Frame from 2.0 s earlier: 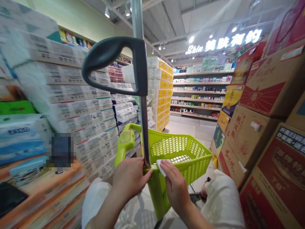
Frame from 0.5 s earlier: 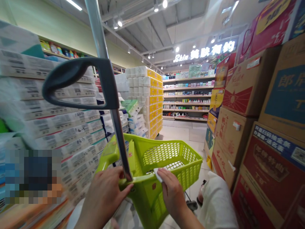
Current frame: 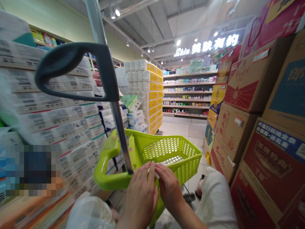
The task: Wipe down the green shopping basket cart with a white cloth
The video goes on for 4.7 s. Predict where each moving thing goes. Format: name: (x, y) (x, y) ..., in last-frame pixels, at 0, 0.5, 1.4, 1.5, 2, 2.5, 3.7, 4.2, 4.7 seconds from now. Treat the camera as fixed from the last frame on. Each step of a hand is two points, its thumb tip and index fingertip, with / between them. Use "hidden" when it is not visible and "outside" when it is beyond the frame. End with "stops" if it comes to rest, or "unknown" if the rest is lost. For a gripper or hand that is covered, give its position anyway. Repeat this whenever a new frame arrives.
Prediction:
white cloth: (156, 173) (162, 167) (162, 178) (155, 179) (152, 182) (154, 179) (154, 171) (160, 169) (164, 167)
left hand: (152, 185)/(155, 166) (147, 185)/(151, 169) (144, 190)/(150, 169) (143, 190)/(150, 169) (142, 191)/(150, 170) (143, 190)/(150, 170) (144, 193)/(150, 172) stops
right hand: (164, 176)/(155, 167) (167, 175)/(158, 166) (164, 183)/(155, 175) (160, 185)/(151, 176) (157, 185)/(148, 177) (162, 183)/(153, 177) (162, 176)/(153, 170) (166, 174)/(157, 168) (167, 172)/(158, 166)

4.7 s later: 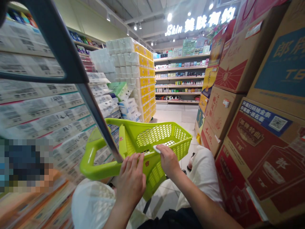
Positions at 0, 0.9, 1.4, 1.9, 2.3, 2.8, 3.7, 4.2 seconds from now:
white cloth: (157, 149) (161, 148) (157, 150) (156, 150) (156, 150) (165, 147) (161, 150) (153, 153)
right hand: (160, 153)/(151, 148) (164, 152)/(156, 147) (163, 152)/(154, 148) (163, 153)/(154, 148) (163, 153)/(155, 149) (167, 152)/(159, 147) (165, 153)/(157, 149) (162, 157)/(152, 152)

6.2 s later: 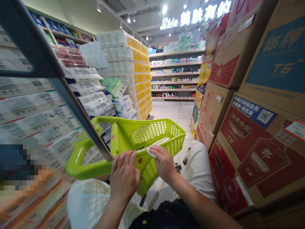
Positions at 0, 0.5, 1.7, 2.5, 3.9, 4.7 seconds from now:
left hand: (134, 166)/(137, 152) (134, 166)/(137, 153) (133, 167)/(137, 153) (145, 155)/(146, 152) (143, 163)/(145, 157) (143, 164)/(144, 158)

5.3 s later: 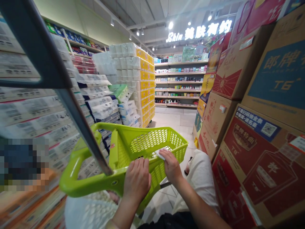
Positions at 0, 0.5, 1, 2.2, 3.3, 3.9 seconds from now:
right hand: (165, 159)/(157, 153) (164, 156)/(157, 153) (161, 155)/(154, 155) (167, 156)/(159, 153) (164, 159)/(156, 154) (166, 158)/(157, 153)

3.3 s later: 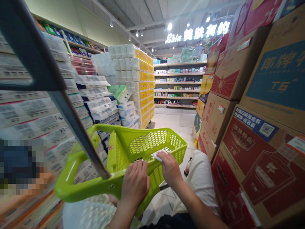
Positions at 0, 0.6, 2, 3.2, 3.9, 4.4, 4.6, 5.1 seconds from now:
white cloth: (158, 156) (160, 156) (156, 157) (160, 155) (163, 154) (156, 157) (166, 153) (168, 152)
left hand: (144, 173)/(146, 165) (143, 173)/(146, 165) (137, 169)/(138, 166) (148, 173)/(151, 159) stops
right hand: (164, 161)/(155, 155) (165, 159)/(156, 154) (163, 161)/(155, 155) (166, 161)/(158, 155) (166, 159)/(159, 154) (163, 161)/(155, 155) (169, 158)/(162, 152) (170, 158)/(162, 152)

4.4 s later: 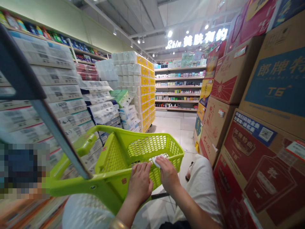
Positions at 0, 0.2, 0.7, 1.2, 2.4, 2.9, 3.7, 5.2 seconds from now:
white cloth: (157, 162) (167, 157) (169, 157) (167, 158) (169, 157) (166, 158) (168, 157) (165, 158)
right hand: (164, 165)/(156, 159) (170, 162)/(163, 156) stops

